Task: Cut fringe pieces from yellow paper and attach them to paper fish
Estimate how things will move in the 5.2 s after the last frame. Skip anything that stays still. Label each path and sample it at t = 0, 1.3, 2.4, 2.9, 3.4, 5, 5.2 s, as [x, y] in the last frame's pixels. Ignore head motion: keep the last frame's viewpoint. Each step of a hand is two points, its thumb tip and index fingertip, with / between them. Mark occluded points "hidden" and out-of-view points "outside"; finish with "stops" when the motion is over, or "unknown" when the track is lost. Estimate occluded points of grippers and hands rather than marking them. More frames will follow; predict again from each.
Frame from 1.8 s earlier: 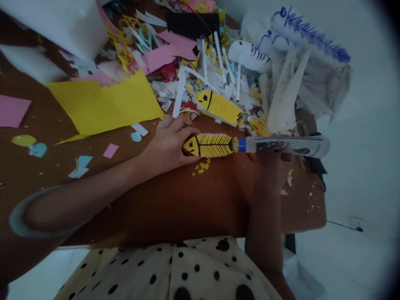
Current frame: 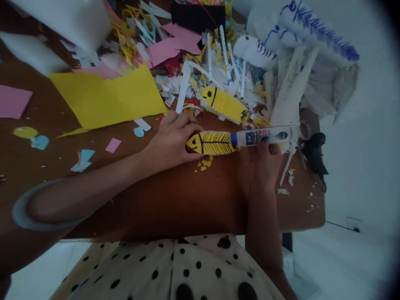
glue bottle with blue cap: [265, 137] [249, 147] [352, 149] [341, 172] [336, 183] [335, 177] [335, 177]
yellow paper fish with black bone pattern: [211, 142] [211, 142] [214, 143] [212, 142] [211, 139] [212, 134] [212, 135]
left hand: [201, 151]/[202, 131] [201, 152]/[202, 132] [200, 151]/[201, 132] [199, 149]/[200, 131] [198, 145]/[199, 128] [201, 143]/[199, 122] [201, 142]/[200, 123]
right hand: [261, 136]/[262, 134] [230, 156]/[243, 142] [320, 145]/[344, 137] unknown

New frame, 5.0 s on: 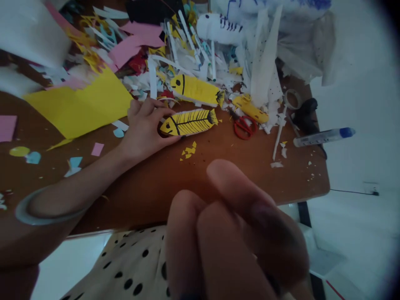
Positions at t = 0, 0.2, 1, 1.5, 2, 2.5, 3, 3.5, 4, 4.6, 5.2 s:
yellow paper fish with black bone pattern: [189, 122] [188, 123] [191, 123] [191, 125] [191, 125] [191, 125] [191, 125] [192, 126] [194, 126] [196, 136] [197, 138]
small yellow paper fringe piece: hidden hidden hidden [190, 148] [192, 149] [187, 143] [193, 140] [209, 133] [215, 130] [207, 134] [208, 133]
left hand: [180, 133]/[174, 113] [179, 132]/[174, 114] [176, 135]/[177, 105] [176, 140]/[184, 137] [184, 152]/[185, 150] [179, 143]/[180, 146] [178, 142]/[176, 137] [175, 140]/[174, 119] [181, 138]/[178, 117] [183, 147]/[185, 125] [184, 149]/[187, 127]

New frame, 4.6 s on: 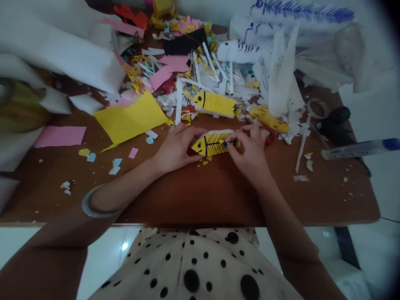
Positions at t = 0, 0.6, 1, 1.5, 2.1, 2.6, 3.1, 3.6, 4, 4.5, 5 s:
yellow paper fish with black bone pattern: [214, 143] [215, 145] [215, 145] [215, 146] [215, 147] [214, 143] [207, 133] stops
left hand: [202, 154]/[205, 134] [203, 156]/[207, 135] [203, 155]/[207, 135] [204, 154]/[208, 135] [203, 155]/[209, 135] [202, 151]/[205, 133] [193, 143]/[194, 125] [194, 142]/[195, 126] [194, 144]/[195, 126] [194, 144]/[196, 126] [201, 157]/[201, 146]
right hand: [229, 143]/[228, 142] [229, 142]/[228, 141] [230, 143]/[229, 142] [222, 140]/[221, 140] [220, 141]/[219, 141] [238, 134]/[236, 132] [221, 150]/[216, 151] [214, 157]/[212, 157] [218, 159]/[215, 158] [218, 162]/[216, 161] [216, 158]/[218, 156]

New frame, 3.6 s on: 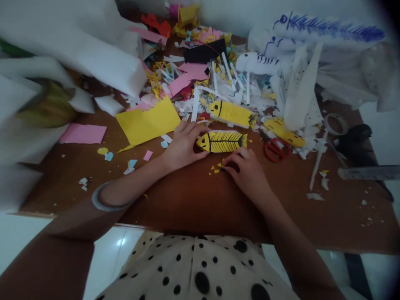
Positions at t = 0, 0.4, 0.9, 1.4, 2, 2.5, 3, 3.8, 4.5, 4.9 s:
small yellow paper fringe piece: hidden hidden hidden hidden [219, 167] [222, 166] [222, 165] [215, 166] [222, 158] [219, 160]
left hand: [207, 149]/[210, 133] [207, 150]/[210, 133] [207, 151]/[211, 134] [215, 166]/[217, 155] [217, 170]/[218, 165] [218, 167]/[219, 166] [214, 161]/[217, 162] [206, 152]/[212, 151] [217, 162]/[218, 163] [214, 160]/[215, 162]
right hand: [226, 165]/[224, 165] [231, 168]/[228, 167] [230, 171]/[228, 170] [229, 167]/[231, 165] [222, 170]/[229, 168] [224, 170]/[229, 167] [226, 167]/[228, 166] [219, 167]/[216, 167] [224, 161]/[230, 161] [221, 164]/[224, 161]

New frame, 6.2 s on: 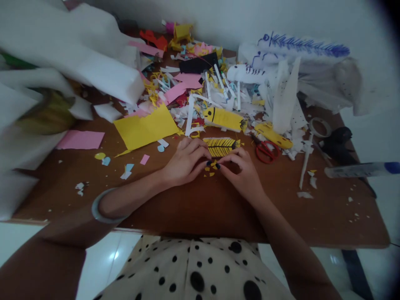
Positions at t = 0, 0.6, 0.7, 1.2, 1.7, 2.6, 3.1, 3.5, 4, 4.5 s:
yellow paper fish with black bone pattern: [219, 148] [217, 148] [217, 150] [220, 156] [220, 156] [221, 155] [221, 156] [221, 157] [222, 156] [219, 150]
small yellow paper fringe piece: [214, 161] [233, 151] [233, 151] [230, 154] [229, 154] hidden hidden hidden hidden hidden
left hand: [206, 160]/[209, 157] [203, 157]/[202, 140] [202, 157]/[203, 142] [207, 165]/[208, 148] [207, 165]/[209, 148] [207, 164]/[208, 148] [207, 164]/[208, 148] [208, 165]/[208, 149] [207, 165]/[209, 149] [205, 159]/[204, 142]
right hand: [221, 164]/[219, 164] [236, 154]/[235, 154] [236, 154]/[235, 153] [234, 155]/[233, 155] [234, 155]/[233, 156] [243, 151]/[243, 151] [225, 157]/[225, 158] [224, 158]/[224, 159] [224, 157]/[224, 160] [237, 154]/[237, 151]

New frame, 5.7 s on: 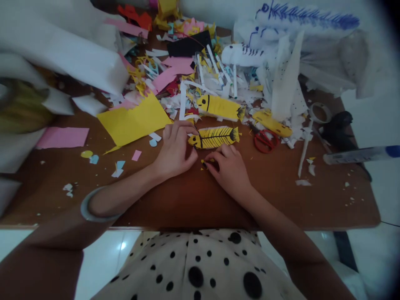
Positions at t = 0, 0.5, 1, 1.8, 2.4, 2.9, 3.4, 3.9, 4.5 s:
small yellow paper fringe piece: [202, 162] [205, 161] [208, 152] [208, 155] [238, 138] [232, 140] [226, 142] [224, 141] hidden
left hand: [191, 149]/[197, 135] [193, 148]/[198, 136] [202, 153]/[205, 154] [200, 152]/[203, 152] [200, 150]/[196, 128] [201, 150]/[199, 133] [202, 155]/[201, 136] stops
right hand: [207, 163]/[207, 161] [209, 161]/[208, 161] [214, 156]/[211, 156] [216, 156]/[213, 154] [240, 142]/[238, 141] [234, 144]/[233, 143] [230, 143]/[229, 143] [228, 142]/[228, 144] [232, 141]/[232, 142]

